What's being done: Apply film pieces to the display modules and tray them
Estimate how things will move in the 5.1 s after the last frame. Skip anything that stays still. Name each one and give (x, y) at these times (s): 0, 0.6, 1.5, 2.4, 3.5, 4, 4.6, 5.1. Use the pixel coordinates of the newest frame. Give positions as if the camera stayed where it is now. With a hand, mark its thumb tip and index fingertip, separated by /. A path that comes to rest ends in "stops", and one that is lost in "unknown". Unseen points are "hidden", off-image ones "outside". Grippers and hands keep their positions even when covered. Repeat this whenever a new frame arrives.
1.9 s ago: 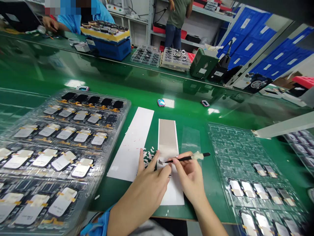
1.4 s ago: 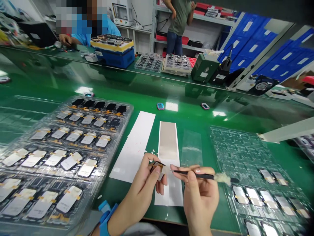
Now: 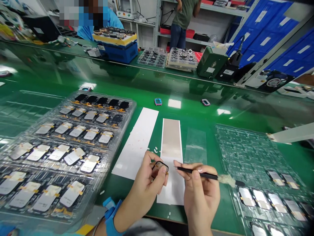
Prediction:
black tweezers with taped grip: (207, 175) (180, 162) (185, 173) (185, 175) (186, 175) (186, 172) (191, 190) (173, 194)
small display module: (160, 170) (145, 166) (133, 151) (112, 116) (115, 119) stops
small display module: (81, 98) (81, 98) (81, 98) (81, 98) hidden (80, 99) (111, 159) (152, 171)
left hand: (164, 163)/(160, 167) (149, 156)/(146, 160) (149, 151)/(146, 155) (119, 116)/(116, 115) (103, 104)/(110, 101) (90, 93)/(87, 88) (122, 161)/(117, 161) (160, 171)/(162, 172)
right hand: (193, 171)/(193, 170) (178, 165)/(180, 173) (180, 172)/(179, 174) (181, 173)/(179, 173) (182, 173)/(180, 173) (181, 171)/(178, 171) (177, 181)/(176, 184) (169, 174)/(162, 169)

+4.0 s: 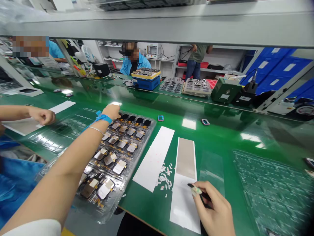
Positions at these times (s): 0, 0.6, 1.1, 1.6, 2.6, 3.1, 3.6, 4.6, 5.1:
black tweezers with taped grip: (200, 193) (204, 208) (187, 208) (191, 186) (197, 183) (197, 185) (197, 187) (220, 180) (242, 197)
small display module: (117, 116) (140, 164) (168, 183) (169, 193) (168, 184) (169, 184) (169, 184) (181, 184) (187, 184)
small beige film piece: hidden hidden hidden hidden hidden hidden hidden (191, 175) (201, 180)
left hand: (124, 113)/(123, 109) (148, 166)/(144, 166) (175, 184)/(176, 187) (177, 193)/(177, 200) (173, 184)/(172, 188) (172, 184)/(172, 187) (174, 184)/(171, 187) (188, 196)/(197, 190) (188, 185)/(191, 188)
right hand: (195, 190)/(192, 190) (191, 196)/(189, 199) (183, 189)/(177, 182) (183, 175)/(182, 181) (176, 183)/(177, 189) (174, 182)/(176, 190) (173, 180)/(175, 189) (207, 174)/(208, 176) (227, 187)/(227, 189)

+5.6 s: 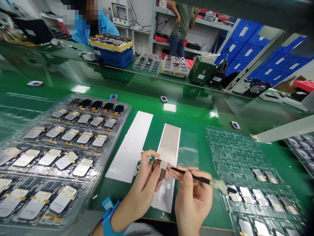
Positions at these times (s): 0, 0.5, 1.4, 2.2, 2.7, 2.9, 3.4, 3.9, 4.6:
black tweezers with taped grip: (202, 180) (197, 180) (198, 179) (199, 175) (203, 176) (204, 177) (207, 178) (173, 197) (161, 189)
small display module: (159, 168) (159, 170) (157, 169) (69, 101) (77, 103) (76, 103) (74, 103) stops
small display module: (86, 104) (86, 104) (86, 104) (86, 104) (86, 104) (84, 102) (103, 116) (141, 181) (146, 172)
left hand: (160, 162)/(159, 160) (156, 161)/(159, 165) (158, 162)/(156, 165) (76, 95)/(73, 96) (84, 98)/(81, 95) (93, 101)/(90, 97) (104, 121)/(111, 118) (148, 185)/(151, 187) (151, 169)/(155, 171)

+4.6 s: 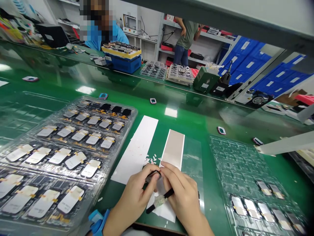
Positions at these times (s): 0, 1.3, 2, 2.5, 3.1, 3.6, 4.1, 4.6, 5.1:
black tweezers with taped grip: (167, 195) (175, 169) (175, 170) (180, 153) (198, 166) (198, 166) (215, 185) (209, 185) (207, 184)
small display module: (152, 177) (147, 175) (149, 174) (151, 174) hidden hidden (165, 173) stops
small beige film piece: hidden hidden hidden hidden (172, 165) (173, 166) (175, 170) (170, 171) (169, 172)
left hand: (157, 174)/(161, 177) (152, 173)/(151, 174) (152, 171)/(152, 172) (152, 171)/(152, 175) (172, 189)/(178, 186) (171, 186)/(178, 186) (167, 166)/(168, 169) stops
right hand: (166, 176)/(160, 170) (155, 171)/(156, 177) (154, 170)/(157, 176) (169, 159)/(165, 170) (188, 164)/(189, 164) (188, 164)/(189, 164) (199, 176)/(204, 178) (192, 178)/(198, 180) (192, 177)/(196, 179)

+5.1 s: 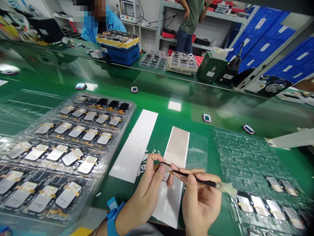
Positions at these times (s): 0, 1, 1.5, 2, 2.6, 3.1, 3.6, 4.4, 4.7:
black tweezers with taped grip: (209, 183) (204, 192) (201, 191) (197, 191) (181, 197) (170, 198) (179, 179) (177, 165) (183, 165)
small display module: (164, 171) (86, 119) (88, 101) stops
small display module: (103, 102) (103, 102) (103, 102) (102, 103) (126, 175) (149, 170) (146, 168) (149, 172) (151, 174)
left hand: (162, 163)/(166, 166) (96, 122)/(97, 124) (92, 97)/(88, 95) (109, 99)/(106, 95) (132, 173)/(131, 175) (157, 168)/(159, 171) (153, 164)/(153, 170) (150, 169)/(151, 174) (155, 170)/(154, 175)
right hand: (192, 175)/(196, 178) (190, 180)/(202, 187) unknown

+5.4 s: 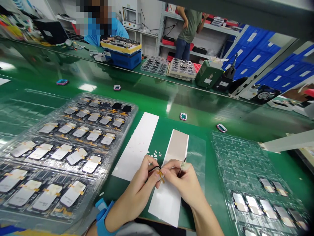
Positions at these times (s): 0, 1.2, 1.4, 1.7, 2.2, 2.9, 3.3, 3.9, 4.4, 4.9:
black tweezers with taped grip: (182, 169) (181, 171) (180, 171) (210, 162) (198, 168) (201, 170) (202, 170) (196, 168) (213, 186) (203, 185)
backing sheet with beige film pieces: (172, 172) (172, 172) (172, 172) (172, 172) (172, 172) (178, 169) (177, 170) (177, 170) (176, 167) (176, 167)
small display module: (155, 172) (155, 171) (155, 171) (163, 174) hidden hidden hidden hidden (165, 172) (168, 173)
small beige film piece: hidden hidden hidden hidden (171, 165) (174, 167) (173, 166) (169, 170) (176, 172) (170, 171)
left hand: (157, 167)/(156, 172) (161, 167)/(158, 170) (159, 167)/(157, 171) (163, 173)/(166, 176) (170, 186)/(178, 181) (171, 185)/(178, 185) (171, 188)/(180, 184) (168, 183)/(181, 179) (169, 165)/(170, 167) (166, 163)/(169, 168)
right hand: (161, 168)/(161, 175) (161, 168)/(164, 176) (160, 168)/(163, 176) (203, 158)/(190, 164) (187, 165)/(186, 165) (190, 166)/(189, 167) (191, 167)/(190, 167) (187, 165)/(187, 166) (201, 177)/(202, 178) (190, 177)/(192, 179)

